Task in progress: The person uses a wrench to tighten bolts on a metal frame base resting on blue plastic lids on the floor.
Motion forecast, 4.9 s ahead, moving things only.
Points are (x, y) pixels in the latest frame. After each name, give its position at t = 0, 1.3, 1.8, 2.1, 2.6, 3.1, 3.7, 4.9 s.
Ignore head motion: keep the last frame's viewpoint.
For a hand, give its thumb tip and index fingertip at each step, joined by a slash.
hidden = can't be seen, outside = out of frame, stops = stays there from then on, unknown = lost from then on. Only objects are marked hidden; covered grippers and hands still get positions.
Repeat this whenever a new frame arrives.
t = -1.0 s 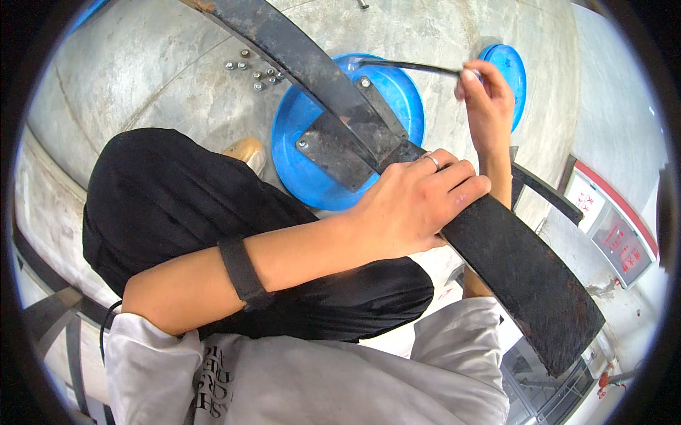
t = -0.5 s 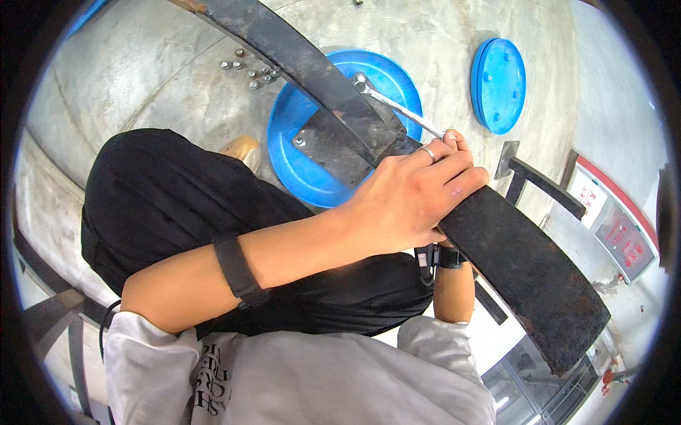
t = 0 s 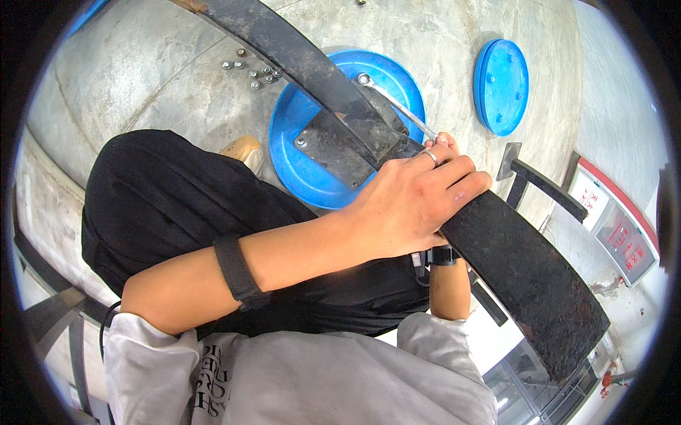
silver metal wrench: (402, 109) (418, 82) (409, 108) (400, 111) (399, 103) (409, 60) (405, 103) (405, 67)
right hand: (447, 138)/(442, 140) (459, 87)/(459, 75) (455, 134)/(452, 130) (441, 140)/(442, 137) (432, 123)/(432, 119) (448, 50)/(438, 39) (453, 128)/(449, 128) (455, 68)/(452, 63)

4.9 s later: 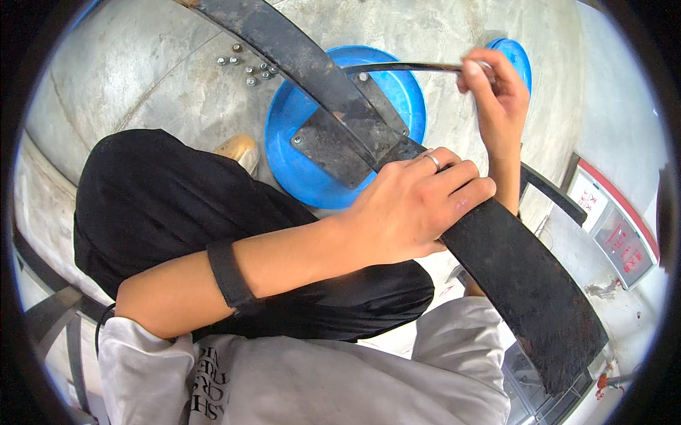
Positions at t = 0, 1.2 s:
silver metal wrench: (410, 66) (388, 110)
right hand: (462, 69)/(458, 63) (423, 148)/(420, 148)

